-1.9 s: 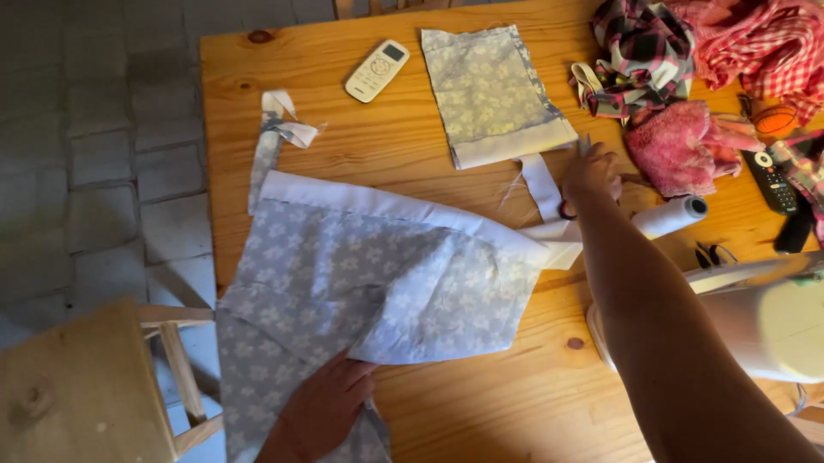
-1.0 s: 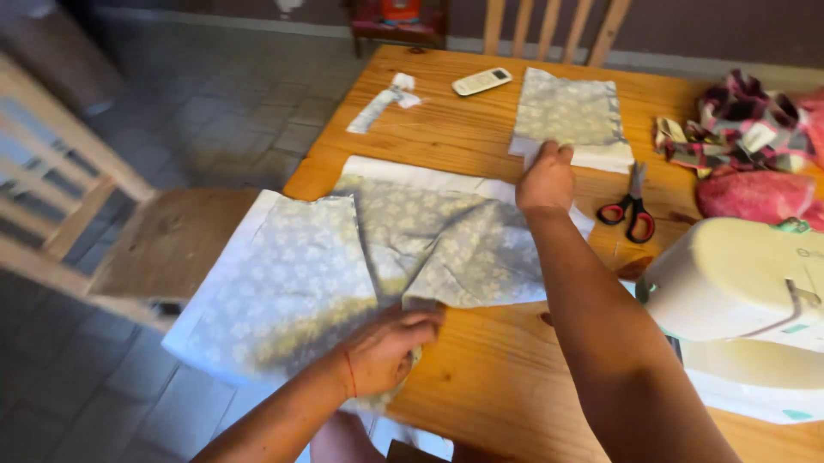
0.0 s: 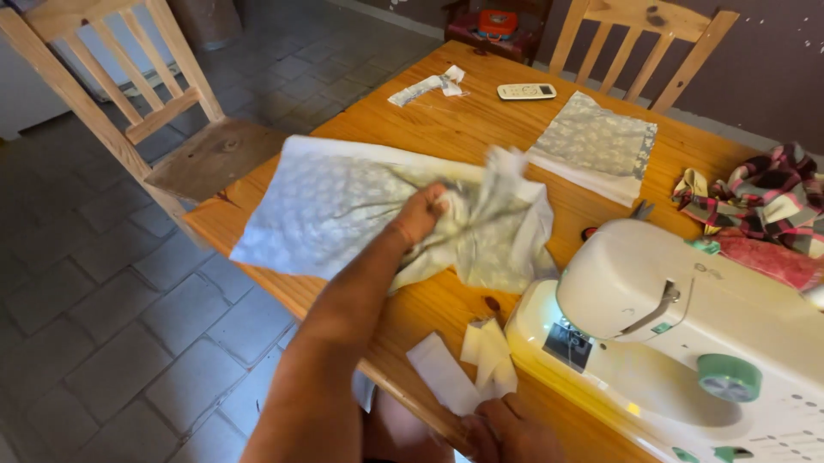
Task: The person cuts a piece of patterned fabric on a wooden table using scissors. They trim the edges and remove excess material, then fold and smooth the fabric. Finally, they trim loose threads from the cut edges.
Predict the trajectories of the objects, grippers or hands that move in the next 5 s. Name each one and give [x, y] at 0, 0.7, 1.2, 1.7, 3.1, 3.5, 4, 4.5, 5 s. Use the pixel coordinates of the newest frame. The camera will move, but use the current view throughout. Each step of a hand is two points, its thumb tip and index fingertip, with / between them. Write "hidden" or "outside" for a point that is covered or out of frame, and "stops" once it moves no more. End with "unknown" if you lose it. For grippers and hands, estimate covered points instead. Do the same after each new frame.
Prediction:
grey floral fabric garment with white trim: [399, 219] [368, 215] [436, 193] [447, 174] [406, 219] [379, 212] [403, 228] [407, 231] [395, 260]
long white fabric strip: [470, 367] [481, 382] [494, 400] [506, 417] [497, 385] [489, 381] [475, 391] [438, 389] [486, 393]
left hand: [449, 202]/[449, 204] [428, 194]/[423, 181] [471, 153]/[476, 148] [495, 146]/[499, 141] [365, 290]/[357, 294] [343, 236]/[346, 237] [385, 304]/[393, 290] [361, 263]/[375, 264] [311, 193]/[323, 201]
right hand: [468, 419]/[479, 423] [481, 423]/[504, 440] unknown

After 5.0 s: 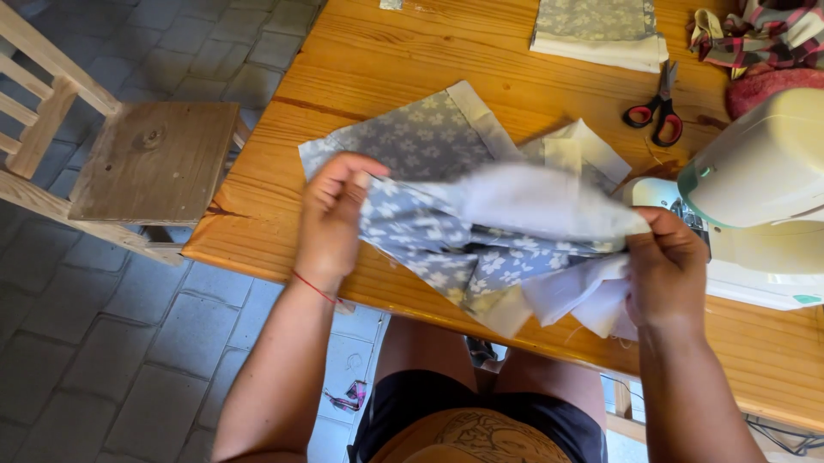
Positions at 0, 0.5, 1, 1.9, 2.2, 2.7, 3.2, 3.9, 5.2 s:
grey floral fabric garment with white trim: [483, 212] [483, 225] [488, 225] [488, 237] [488, 237] [487, 227] [434, 169] [473, 223] [461, 224]
long white fabric strip: [605, 306] [619, 334] [622, 327] [635, 336] [635, 336] [576, 346] [503, 359] [562, 325] [575, 349]
left hand: [366, 170]/[382, 174] [376, 183]/[393, 180] [399, 216]/[414, 202] [442, 231]/[440, 239] [439, 231]/[428, 239] [350, 220]/[358, 211] outside [529, 156]/[527, 156] [478, 198]/[482, 207]
right hand: [629, 220]/[620, 219] [606, 259]/[600, 269] [621, 256]/[617, 265] [623, 260]/[622, 262] [621, 259]/[620, 267] [632, 255]/[630, 259] [498, 284]/[500, 297] [573, 269]/[607, 232] [593, 280]/[584, 277]

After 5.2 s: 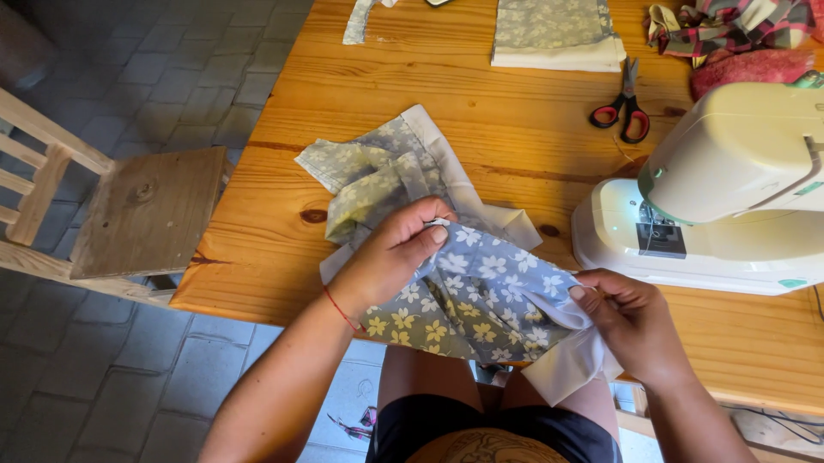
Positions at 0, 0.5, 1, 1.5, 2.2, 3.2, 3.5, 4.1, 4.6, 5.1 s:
grey floral fabric garment with white trim: [438, 251] [432, 243] [429, 249] [436, 248] [434, 239] [442, 235] [441, 249] [459, 260] stops
long white fabric strip: [569, 363] [560, 366] [561, 335] [535, 197] [539, 177] stops
scissors with red and black handles: [626, 103] [626, 103] [626, 103] [626, 103] [630, 86] [548, 56] [616, 243] [636, 339] [621, 326] [627, 324]
left hand: [444, 228]/[451, 235] [471, 262]/[466, 267] [485, 243]/[471, 231] [487, 224]/[493, 214] [494, 222]/[498, 218] [491, 226]/[484, 224] [517, 248]/[520, 247] [538, 270]/[543, 258] [535, 269]/[532, 255] [535, 272]/[532, 259]
right hand: [577, 291]/[569, 288] [558, 286]/[547, 286] [518, 247]/[504, 250] [512, 70]/[524, 67] [634, 107]/[650, 116] [537, 117]/[547, 112] [580, 302]/[602, 285] [638, 399]/[664, 370] [640, 384]/[662, 349] [651, 381]/[670, 343]

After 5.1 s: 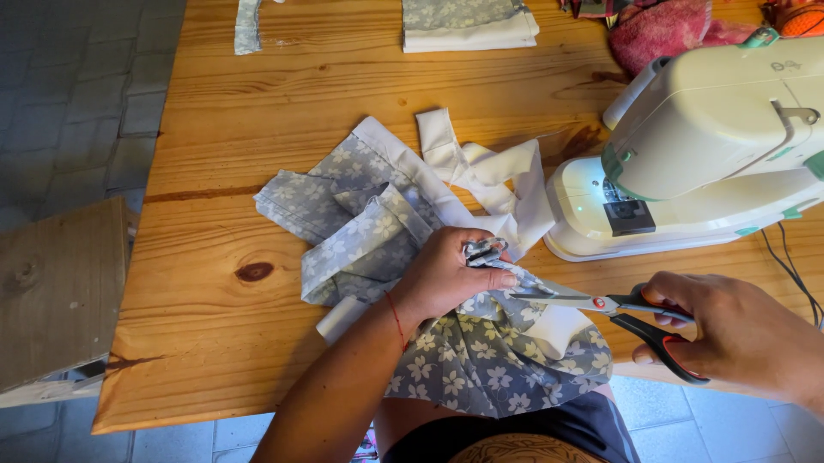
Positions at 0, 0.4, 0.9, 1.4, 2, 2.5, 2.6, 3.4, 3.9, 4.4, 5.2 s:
scissors with red and black handles: [608, 305] [592, 299] [600, 300] [588, 299] [594, 302] [596, 299] [599, 298] [593, 294] [597, 296] [591, 293] [598, 297]
left hand: [514, 280]/[507, 266] [514, 286]/[512, 267] [508, 276]/[508, 265] [508, 283]/[510, 267] [514, 272]/[512, 266] [511, 258]/[499, 238] [510, 258]/[504, 227] [512, 261]/[503, 256] [516, 264]/[514, 259] [513, 266]/[497, 267] [523, 272]/[517, 268]
right hand: [642, 355]/[649, 313] [621, 351]/[642, 320] [661, 340]/[647, 325] [609, 351]/[638, 322] [610, 353]/[632, 327] [613, 349]/[636, 324] [614, 349]/[639, 324] [605, 345]/[640, 327] [612, 346]/[648, 328] [602, 340]/[633, 322] [606, 348]/[644, 328]

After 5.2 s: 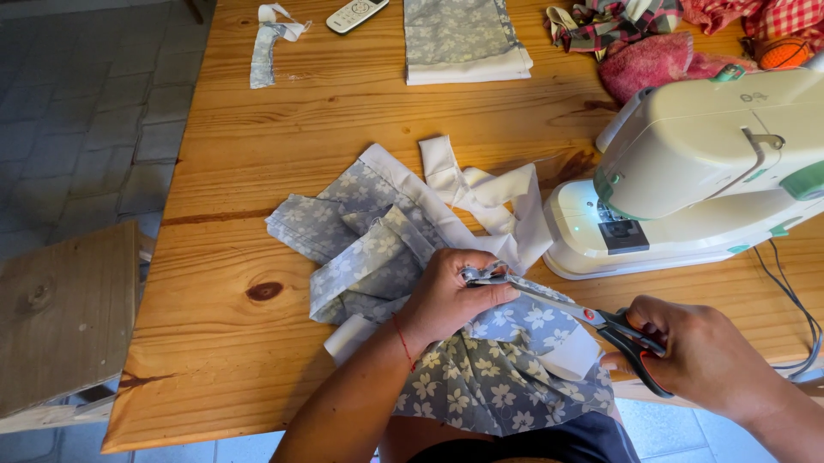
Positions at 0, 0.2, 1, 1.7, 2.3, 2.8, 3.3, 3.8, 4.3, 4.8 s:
right hand: [604, 366]/[640, 346] [600, 369]/[630, 346] [610, 370]/[646, 346] [612, 364]/[650, 341] [612, 361]/[646, 339] [598, 357]/[635, 337] stops

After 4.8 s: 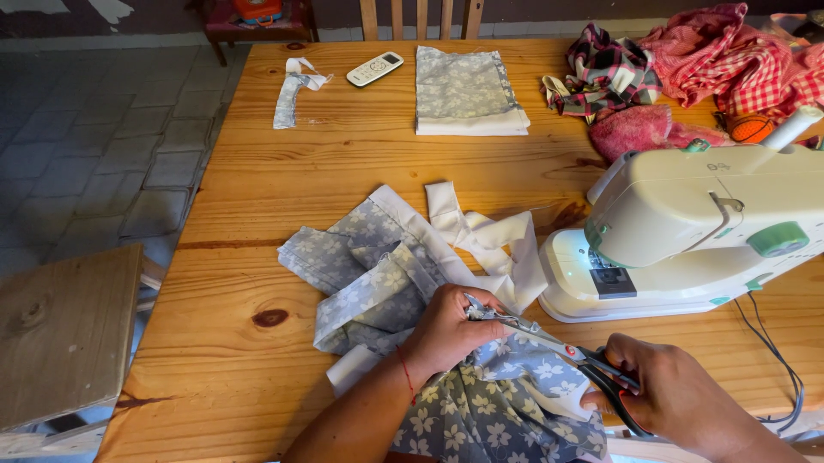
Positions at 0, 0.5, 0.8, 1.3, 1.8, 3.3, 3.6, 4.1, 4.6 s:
left hand: [512, 328]/[511, 326] [511, 329]/[507, 326] [513, 330]/[504, 323] [514, 333]/[511, 331] [511, 326]/[506, 318] [485, 332]/[485, 321] [488, 322]/[488, 313] [522, 341]/[520, 336] [513, 334]/[534, 307]
right hand: [583, 401]/[623, 385] [584, 403]/[626, 388] [584, 404]/[625, 390] [580, 401]/[615, 383] [585, 402]/[626, 387] [595, 414]/[638, 395] [595, 415]/[635, 392] [594, 419]/[629, 395] [594, 424]/[628, 399]

